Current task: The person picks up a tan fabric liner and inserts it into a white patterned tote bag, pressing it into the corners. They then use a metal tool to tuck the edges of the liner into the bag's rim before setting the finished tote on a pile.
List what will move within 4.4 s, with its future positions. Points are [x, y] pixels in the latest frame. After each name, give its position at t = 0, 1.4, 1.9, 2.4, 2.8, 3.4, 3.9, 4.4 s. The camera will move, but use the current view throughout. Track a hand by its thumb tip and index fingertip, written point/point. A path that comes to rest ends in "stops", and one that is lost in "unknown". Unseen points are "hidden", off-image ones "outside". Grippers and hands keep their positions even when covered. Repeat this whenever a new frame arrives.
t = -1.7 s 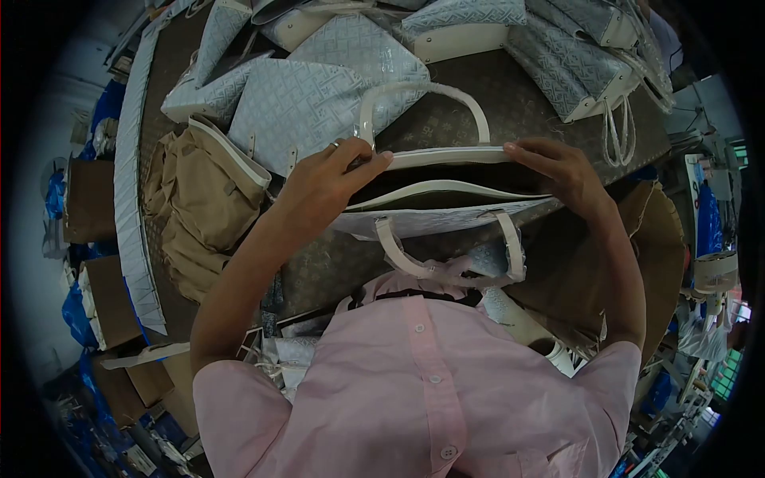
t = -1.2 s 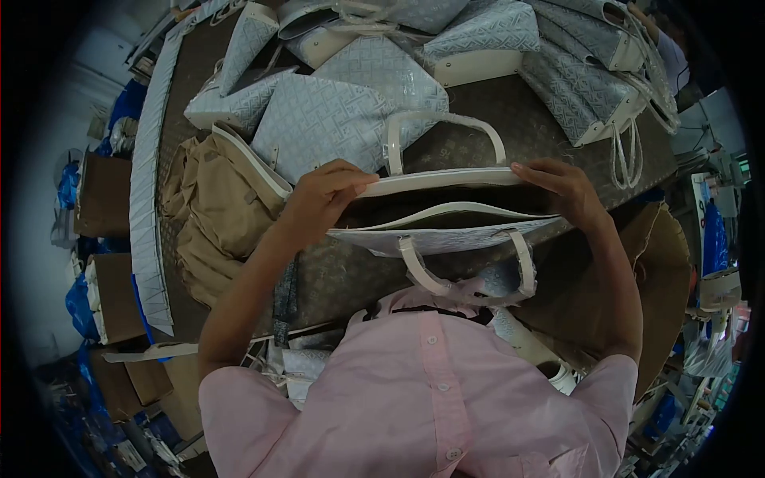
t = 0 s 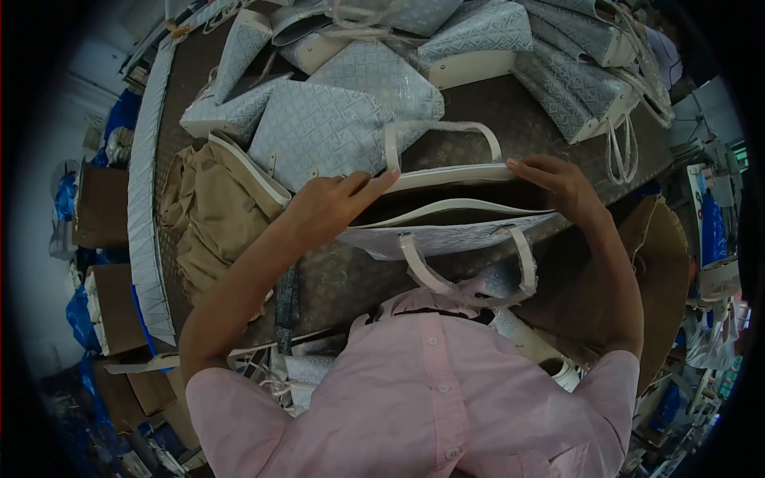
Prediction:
white patterned tote bag with tan lining: [445, 213] [445, 204] [451, 208] [432, 205] [440, 208] [472, 196] [488, 202] [474, 207]
left hand: [355, 200]/[389, 174] [434, 170]/[430, 169] [443, 172]/[436, 167] [338, 186]/[351, 178] [338, 192]/[343, 180] [512, 222]/[492, 226] [519, 233]/[500, 227] [510, 250]/[494, 235]
right hand: [536, 186]/[509, 162] [516, 167]/[508, 156] [461, 172]/[462, 163] [510, 167]/[503, 149] [522, 171]/[515, 152] [574, 196]/[568, 174] [572, 196]/[570, 172] [531, 248]/[532, 231]

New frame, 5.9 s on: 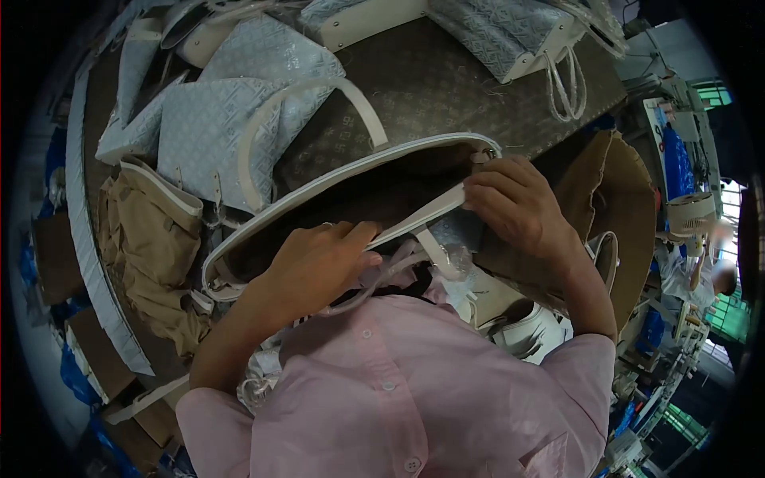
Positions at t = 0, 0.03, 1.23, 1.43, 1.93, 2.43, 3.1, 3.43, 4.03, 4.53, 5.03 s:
white patterned tote bag with tan lining: [353, 206] [352, 206] [323, 213] [321, 213] [308, 223] [305, 225] [314, 233] [320, 230] [322, 229] [312, 235] [313, 241]
left hand: [378, 260]/[366, 236] [369, 261]/[359, 233] [294, 270]/[311, 249] [290, 261]/[309, 248] [277, 269]/[291, 265] [265, 285]/[274, 267] [289, 301]/[294, 275] [302, 298]/[312, 269] [303, 299]/[317, 267] [279, 304]/[270, 280] [286, 313]/[287, 294]
right hand: [474, 206]/[466, 193] [466, 209]/[458, 195] [354, 256]/[340, 236] [350, 252]/[341, 239] [351, 253]/[330, 237] [353, 252]/[328, 236] [367, 257]/[329, 247] [371, 260]/[336, 248] [365, 265]/[339, 249] [360, 262]/[332, 251] [358, 263]/[335, 255]

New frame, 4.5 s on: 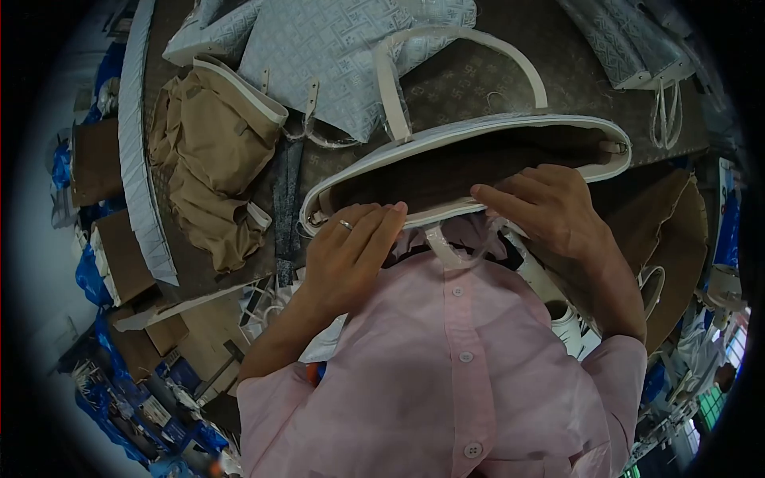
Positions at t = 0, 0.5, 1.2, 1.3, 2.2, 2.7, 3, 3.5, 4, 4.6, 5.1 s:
white patterned tote bag with tan lining: [464, 167] [463, 173] [469, 168] [468, 167] [443, 179] [436, 163] [414, 169] [415, 175] [420, 177] [431, 173] [440, 176]
left hand: [394, 234]/[399, 204] [404, 246]/[411, 225] [423, 235]/[428, 218] [452, 237]/[457, 211] [364, 251]/[361, 226] [306, 198]/[308, 164] [304, 197]/[306, 162] [284, 197]/[306, 160] [284, 195]/[311, 162] [290, 189]/[329, 159] [289, 189]/[326, 165]
right hand: [502, 212]/[483, 191] [499, 212]/[486, 196] [496, 217]/[493, 201] [495, 218]/[494, 203] [539, 207]/[541, 185] [383, 248]/[373, 228] [363, 249]/[364, 233] [364, 257]/[352, 236] [363, 252]/[356, 236] [340, 252]/[348, 241] [360, 256]/[354, 236]

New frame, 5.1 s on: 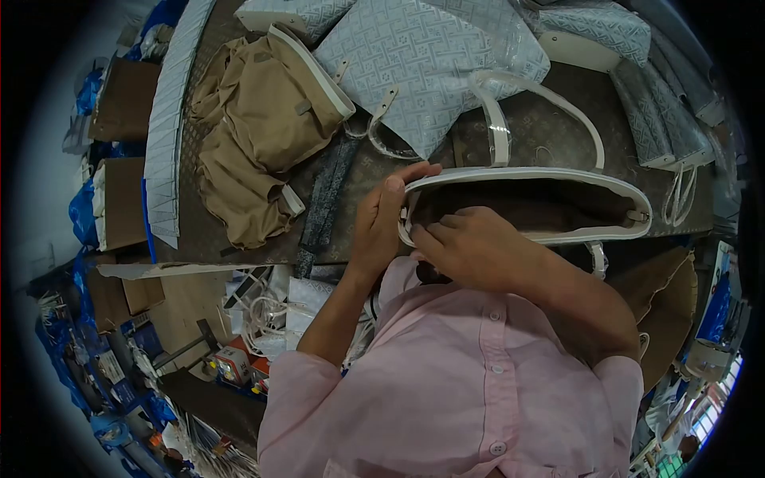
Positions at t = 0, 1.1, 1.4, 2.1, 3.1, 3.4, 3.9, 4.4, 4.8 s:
white patterned tote bag with tan lining: [526, 206] [580, 218] [577, 221] [570, 232] [599, 232] [531, 207] [529, 205] [560, 209] [584, 208]
left hand: [392, 176]/[423, 167] [472, 249]/[471, 224] [621, 207]/[639, 194] [637, 210]/[633, 204] [638, 202]/[638, 178] [413, 129]/[392, 105] [398, 220]/[393, 195] [399, 181]/[395, 182] [474, 181]/[462, 176]
right hand: [432, 259]/[431, 238] [650, 224]/[640, 216] [638, 224]/[634, 227] [640, 224]/[640, 228] [683, 221]/[672, 216] [641, 214]/[641, 212] [633, 195]/[632, 208] [663, 231]/[652, 218] [664, 260]/[662, 238]

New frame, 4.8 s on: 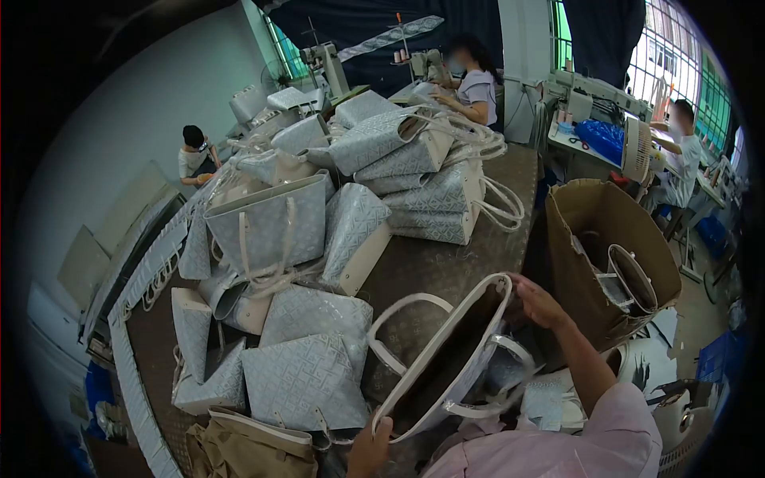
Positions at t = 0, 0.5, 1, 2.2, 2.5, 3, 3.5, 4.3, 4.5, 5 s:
white patterned tote bag with tan lining: [445, 358] [411, 327] [357, 13] hidden hidden hidden hidden hidden hidden hidden
white patterned tote bag: [301, 382] [301, 382] [301, 382] [301, 382] [301, 382] [300, 383] [393, 375] [219, 348] [338, 364] [356, 375]
left hand: [388, 422]/[386, 421] [341, 398]/[350, 372] [266, 82]/[281, 75] [364, 444]/[366, 442] [341, 430]/[344, 429] [320, 420]/[333, 420] [499, 394]/[472, 397] [190, 415]/[189, 416] [403, 368]/[395, 382] [456, 361]/[458, 362]
right hand: [511, 291]/[500, 281] [478, 294]/[471, 288] [457, 6]/outside [390, 173]/[388, 168] [342, 330]/[333, 316] [337, 322]/[339, 310] [458, 310]/[444, 313] [309, 255]/[301, 253] [399, 311]/[394, 315] [421, 347]/[398, 340]

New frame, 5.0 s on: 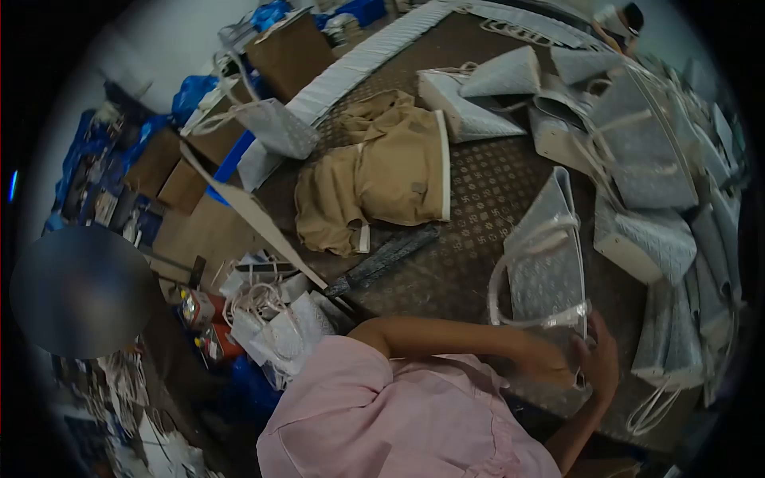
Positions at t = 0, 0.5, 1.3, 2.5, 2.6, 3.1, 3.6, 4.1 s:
white patterned tote bag: [550, 269] [516, 279] [513, 272] [558, 299] [556, 297] [533, 249] [542, 272] [545, 290]
white patterned tote bag: [277, 128] [264, 130] [251, 93] [540, 137] [532, 166] [537, 147] [527, 146] [527, 146]
left hand: [561, 379]/[554, 379] [288, 107]/[263, 123] [215, 75]/[211, 80] [486, 64]/[491, 61] [499, 108]/[499, 99] [506, 113]/[505, 93] [505, 215]/[514, 209] [540, 241]/[549, 240]
right hand: [579, 340]/[585, 314] [533, 294]/[544, 277] [493, 314]/[505, 288] [600, 309]/[607, 300] [598, 309]/[605, 300] [576, 249]/[579, 233] [509, 252]/[519, 243] [548, 314]/[546, 313]

